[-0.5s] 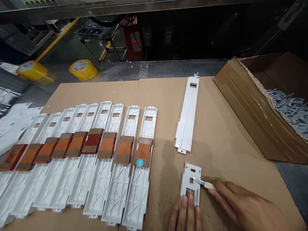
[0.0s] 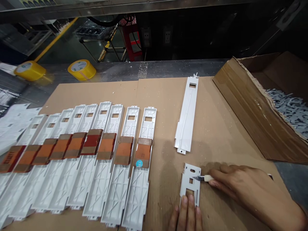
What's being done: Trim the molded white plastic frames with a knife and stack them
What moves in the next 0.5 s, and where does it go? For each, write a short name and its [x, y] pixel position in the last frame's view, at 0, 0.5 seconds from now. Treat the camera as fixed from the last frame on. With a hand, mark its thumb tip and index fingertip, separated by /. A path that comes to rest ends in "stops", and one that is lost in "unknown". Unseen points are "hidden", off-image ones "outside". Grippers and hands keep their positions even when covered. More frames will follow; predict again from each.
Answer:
trimming knife with cream handle: [208, 178] [223, 181]
left hand: [197, 225]/[198, 209] outside/[198, 208]
right hand: [209, 178]/[213, 178] [220, 183]/[212, 172]

